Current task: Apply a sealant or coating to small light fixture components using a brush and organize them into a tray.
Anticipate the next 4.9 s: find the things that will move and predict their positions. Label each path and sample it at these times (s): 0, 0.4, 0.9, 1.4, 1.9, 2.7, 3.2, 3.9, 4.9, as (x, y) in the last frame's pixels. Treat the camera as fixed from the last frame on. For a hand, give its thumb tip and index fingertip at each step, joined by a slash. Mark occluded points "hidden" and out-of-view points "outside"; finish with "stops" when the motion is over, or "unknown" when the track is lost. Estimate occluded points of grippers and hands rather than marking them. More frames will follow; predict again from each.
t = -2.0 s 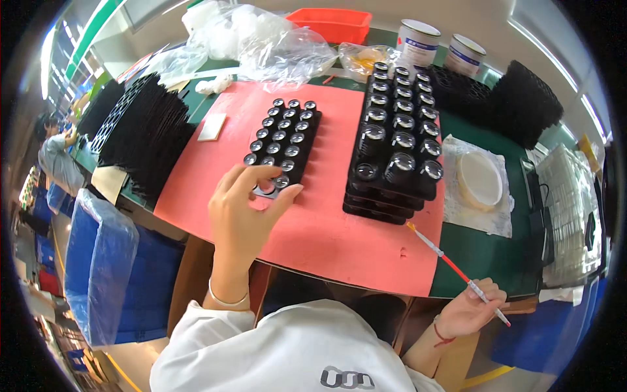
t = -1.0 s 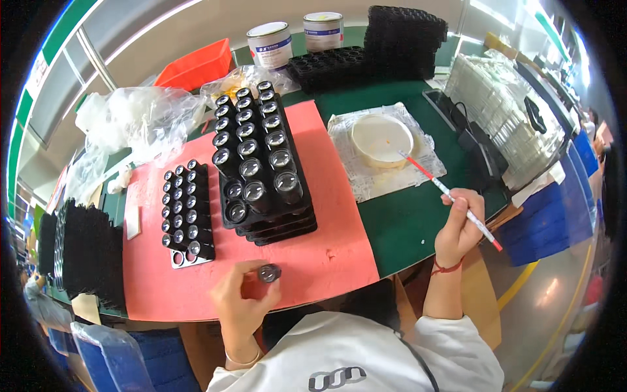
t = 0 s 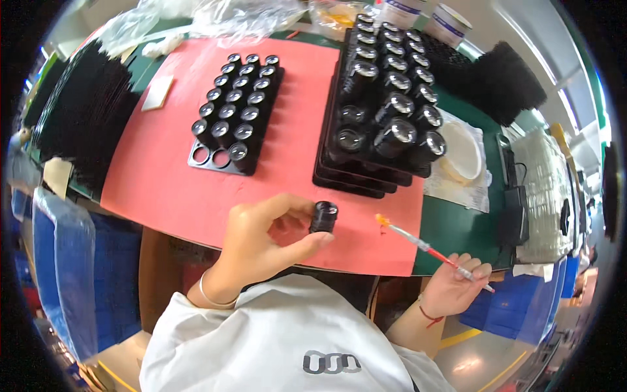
red-handled paintbrush: (434, 253) (412, 259) (412, 255) (418, 253) (420, 253) (428, 257) (493, 217) (449, 259) (432, 255)
black cylindrical lens component: (323, 218) (325, 219) (325, 220) (281, 208) (216, 154) stops
black cylindrical lens component: (360, 78) (360, 78) (360, 78) (360, 78) (360, 78) (362, 78) (337, 233) (342, 227) (312, 221)
left hand: (324, 235)/(311, 213) (327, 236)/(314, 215) (323, 237)/(313, 216) (279, 218)/(273, 193) (218, 168)/(203, 154) (342, 89)/(340, 57) (333, 245)/(337, 227) (341, 243)/(331, 219) (307, 240)/(303, 210)
right hand: (489, 280)/(474, 276) (472, 287)/(457, 275) (468, 285)/(455, 273) (472, 284)/(458, 277) (474, 283)/(459, 278) (481, 287)/(465, 280) (511, 240)/(501, 233) (501, 276)/(488, 276) (484, 280)/(469, 278)

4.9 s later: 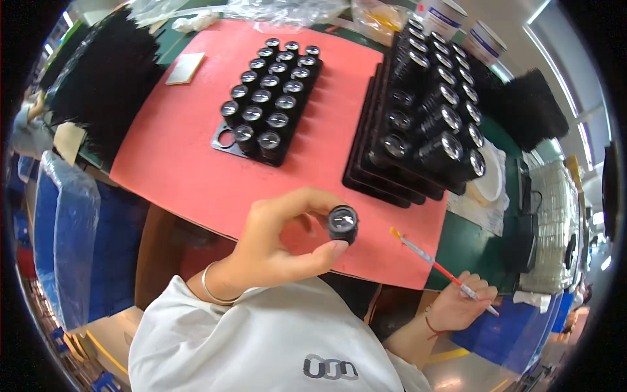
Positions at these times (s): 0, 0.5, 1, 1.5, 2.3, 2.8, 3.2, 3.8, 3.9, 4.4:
red-handled paintbrush: (445, 271) (442, 272) (438, 274) (434, 276) (434, 280) (433, 281) (434, 281) (435, 282) (437, 284) (505, 260)
black cylindrical lens component: (343, 223) (216, 134) (226, 131) (226, 131) hidden hidden hidden hidden hidden hidden
black cylindrical lens component: (412, 66) (412, 66) (412, 66) (412, 66) (412, 66) (412, 66) (412, 66) (412, 66) (419, 66) (359, 248)
black plastic tray with round holes: hidden hidden hidden (83, 42) (270, 94) stops
left hand: (334, 242)/(334, 210) (216, 147)/(205, 132) (150, 75)/(138, 53) (115, 28)/(97, 35) (317, 80)/(268, 31) (317, 74)/(272, 34) (320, 76)/(270, 36) (398, 82)/(385, 47) (409, 77)/(393, 46) (342, 248)/(364, 234)
right hand: (490, 304)/(477, 299) (488, 306)/(474, 300) (483, 306)/(469, 300) (479, 308)/(464, 299) (472, 312)/(459, 300) (472, 313)/(459, 301) unknown

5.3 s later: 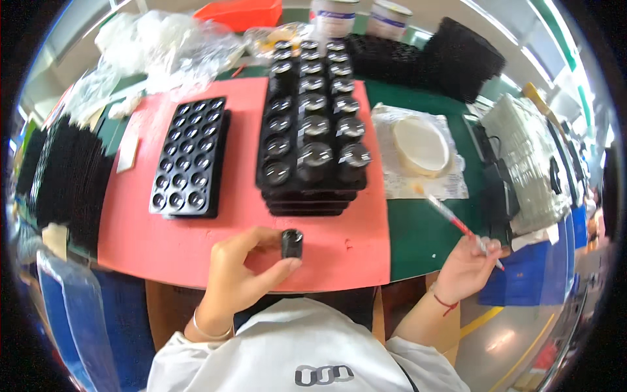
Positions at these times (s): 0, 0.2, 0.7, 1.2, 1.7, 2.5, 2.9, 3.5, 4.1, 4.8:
red-handled paintbrush: (460, 225) (405, 260) (389, 262) (397, 258) (396, 262) (395, 266) (464, 232) (467, 206) (386, 262) (388, 252)
black cylindrical lens component: (291, 245) (297, 241) (295, 243) (278, 249) (205, 94) (211, 95) stops
black cylindrical lens component: (281, 73) (281, 73) (281, 73) (281, 73) (281, 73) (285, 71) (277, 257) (298, 271) (280, 239) (276, 239)
left hand: (295, 263)/(283, 241) (298, 258)/(285, 238) (295, 261)/(287, 240) (279, 267)/(278, 240) (206, 103)/(197, 88) (282, 86)/(263, 66) (268, 256)/(271, 236) (291, 277)/(293, 258) (282, 255)/(272, 232) (271, 258)/(270, 236)
right hand: (501, 254)/(491, 249) (471, 275)/(454, 271) (453, 281)/(438, 273) (459, 276)/(444, 271) (458, 280)/(441, 272) (452, 278)/(436, 274) (503, 255)/(493, 252) (492, 221)/(480, 219) (452, 276)/(440, 274) (451, 274)/(438, 269)

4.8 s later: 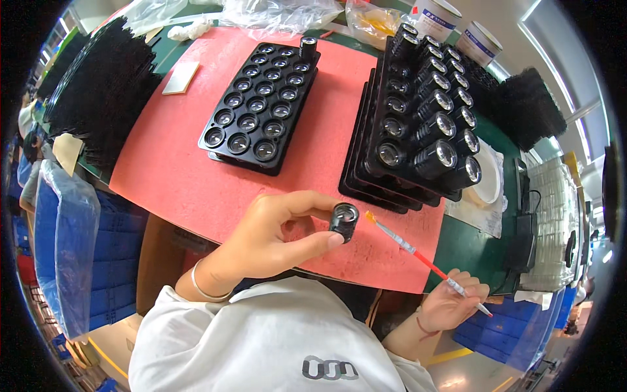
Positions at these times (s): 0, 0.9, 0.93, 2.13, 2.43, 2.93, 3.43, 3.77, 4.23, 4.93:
red-handled paintbrush: (429, 265) (429, 266) (429, 267) (508, 247) (505, 248) (426, 277) (429, 271) (427, 276) (422, 276) (432, 278)
black cylindrical lens component: (343, 221) (289, 44) stops
black cylindrical lens component: (436, 159) (436, 159) (436, 159) (347, 250) (354, 247) (354, 228) (349, 231) (352, 228) (349, 233) (258, 42)
left hand: (333, 241)/(336, 216) (285, 54)/(279, 36) (284, 54)/(278, 35) (336, 257)/(343, 241) (342, 255)/(350, 234) (354, 249)/(343, 224) (347, 251)/(344, 231) (349, 250)/(348, 227) (345, 251)/(345, 233) (257, 56)/(249, 37)
right hand: (479, 302)/(466, 294) (475, 302)/(461, 293) (475, 302)/(462, 293) (518, 259)/(511, 253) (525, 273)/(514, 264) (481, 306)/(467, 302) (473, 307)/(461, 299) (477, 311)/(465, 304) (470, 310)/(460, 301) (480, 308)/(465, 301)

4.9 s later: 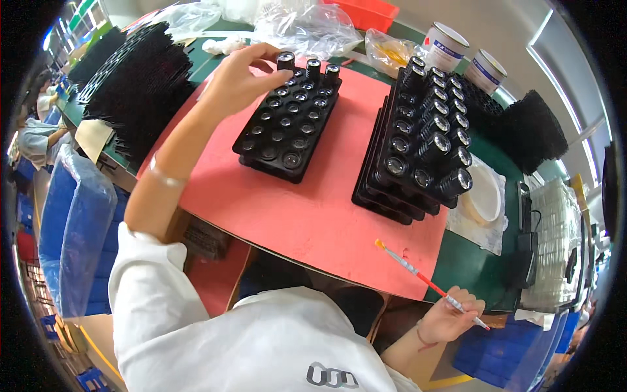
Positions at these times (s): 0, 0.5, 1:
left hand: (284, 77)/(277, 60) (290, 73)/(287, 60) (404, 80)/(395, 57)

